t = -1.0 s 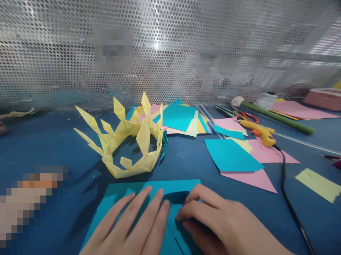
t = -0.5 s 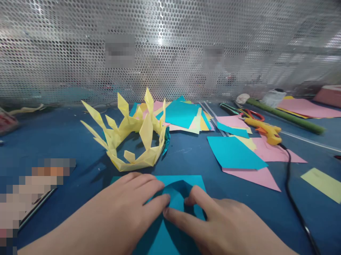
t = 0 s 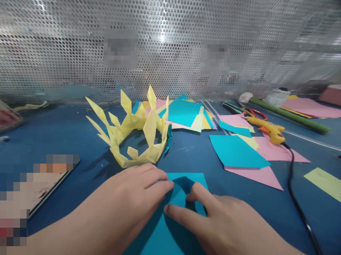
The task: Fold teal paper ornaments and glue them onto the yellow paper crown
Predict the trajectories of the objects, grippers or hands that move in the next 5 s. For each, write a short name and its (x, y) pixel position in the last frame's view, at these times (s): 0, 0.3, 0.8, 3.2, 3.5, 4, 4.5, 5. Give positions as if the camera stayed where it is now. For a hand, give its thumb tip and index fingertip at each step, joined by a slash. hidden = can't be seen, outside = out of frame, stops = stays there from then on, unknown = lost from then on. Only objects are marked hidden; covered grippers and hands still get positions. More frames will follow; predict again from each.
small folded teal paper: (177, 196) (178, 196) (179, 207) (183, 202) (183, 205) (183, 207) (186, 207) (180, 205)
left hand: (156, 183)/(174, 189) (163, 183)/(167, 200) (155, 197)/(167, 207) (162, 202)/(176, 210) (177, 224)/(174, 224) (167, 243)/(177, 241) (171, 226)/(177, 219) (177, 218)/(175, 202)
right hand: (198, 212)/(171, 208) (200, 214)/(174, 206) (200, 214)/(186, 209) (192, 203)/(188, 213) (193, 209)/(190, 218) (197, 212)/(194, 224) (198, 207)/(185, 179) (193, 203)/(181, 191)

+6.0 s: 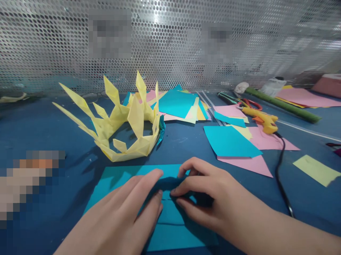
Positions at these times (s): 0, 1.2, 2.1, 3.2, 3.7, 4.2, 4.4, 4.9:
small folded teal paper: (168, 198) (167, 199) (168, 203) (180, 237) (180, 233) (176, 219) (182, 220) (169, 199)
right hand: (182, 198)/(174, 201) (185, 197)/(176, 204) (188, 191)/(175, 177) (200, 246)/outside (204, 210)/(243, 245) (170, 199)/(181, 198) (175, 192)/(179, 195) (174, 222)/(177, 200)

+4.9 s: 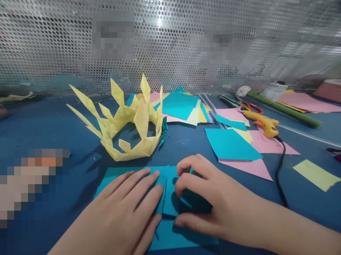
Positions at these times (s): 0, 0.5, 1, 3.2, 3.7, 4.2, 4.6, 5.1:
small folded teal paper: (172, 198) (175, 208) (176, 203) (175, 198) (175, 195) (176, 197) (172, 199) (171, 198)
left hand: (157, 211)/(164, 192) (163, 240)/(167, 199) (160, 244)/(168, 204) unknown
right hand: (176, 222)/(179, 200) (177, 230)/(157, 191) (189, 182)/(184, 173) (193, 199)/(183, 198) (188, 195)/(192, 198) (186, 200)/(185, 207) (190, 202)/(185, 210) (190, 203)/(178, 208)

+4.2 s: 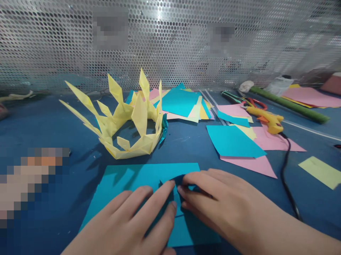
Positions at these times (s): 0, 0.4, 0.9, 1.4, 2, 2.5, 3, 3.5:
small folded teal paper: (177, 196) (173, 197) (171, 196) (170, 195) (168, 196) (168, 192) (168, 193) (166, 195)
right hand: (187, 198)/(186, 205) (191, 200)/(186, 208) (191, 201)/(179, 207) (188, 201)/(180, 205) (197, 200)/(173, 196) (188, 199)/(164, 184) (184, 203)/(165, 188) (189, 202)/(170, 194)

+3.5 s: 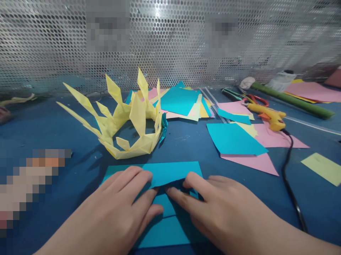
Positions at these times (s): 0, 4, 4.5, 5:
small folded teal paper: (166, 193) (216, 191) (203, 236) (193, 234)
left hand: (154, 204)/(154, 199) outside unknown
right hand: (189, 201)/(170, 193) (205, 190)/(192, 165) (211, 246)/(181, 213) outside/(169, 235)

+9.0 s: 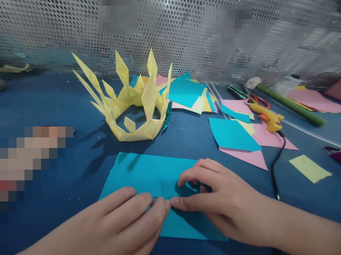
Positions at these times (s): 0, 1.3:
small folded teal paper: (174, 193) (175, 209)
left hand: (151, 231)/(159, 225) (151, 231)/(168, 217)
right hand: (199, 197)/(173, 211) (193, 208)/(183, 219)

